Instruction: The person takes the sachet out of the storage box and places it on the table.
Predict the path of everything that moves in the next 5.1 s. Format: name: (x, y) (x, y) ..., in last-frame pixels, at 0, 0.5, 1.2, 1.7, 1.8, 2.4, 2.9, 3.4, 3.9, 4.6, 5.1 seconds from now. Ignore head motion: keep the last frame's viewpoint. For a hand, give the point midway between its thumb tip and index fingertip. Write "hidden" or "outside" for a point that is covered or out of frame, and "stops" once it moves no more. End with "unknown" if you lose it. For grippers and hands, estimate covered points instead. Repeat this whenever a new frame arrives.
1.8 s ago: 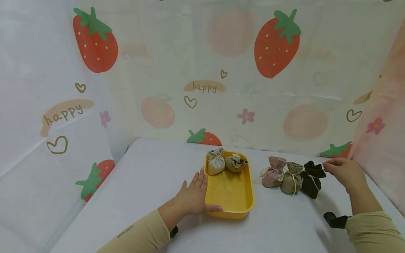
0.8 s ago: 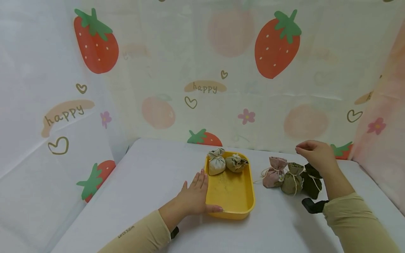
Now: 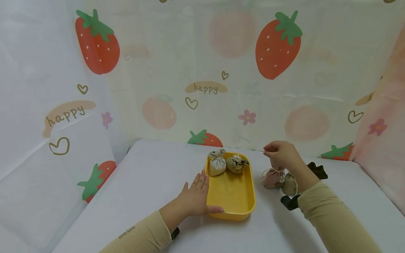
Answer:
khaki drawstring sachet: (237, 165) (237, 165) (236, 164) (236, 166) (236, 166) (237, 172) (240, 166) (245, 161) (258, 163) (274, 179) (274, 188)
right hand: (257, 150) (244, 157) (239, 160) (238, 160) (238, 160) (238, 159) (240, 153) (246, 146) (258, 147) (276, 161) (274, 172)

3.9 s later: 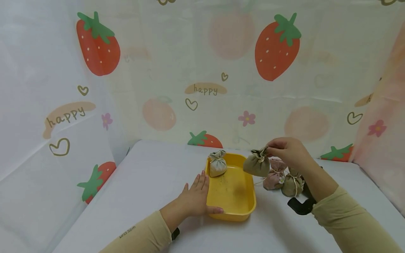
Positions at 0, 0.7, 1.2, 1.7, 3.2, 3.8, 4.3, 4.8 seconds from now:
khaki drawstring sachet: (257, 164) (274, 180) (274, 190) (273, 194) (272, 186) stops
right hand: (258, 148) (275, 162) (273, 173) (273, 176) (280, 163) (266, 153) (248, 147) (234, 144)

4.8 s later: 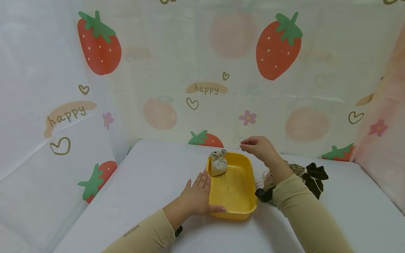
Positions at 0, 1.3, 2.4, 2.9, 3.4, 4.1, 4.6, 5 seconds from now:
light grey drawstring sachet: (219, 164) (219, 164) (219, 166) (220, 168) (225, 163) (235, 158) (260, 160) (282, 169)
right hand: (235, 144) (223, 147) (219, 154) (220, 154) (224, 149) (235, 142) (259, 143) (282, 151)

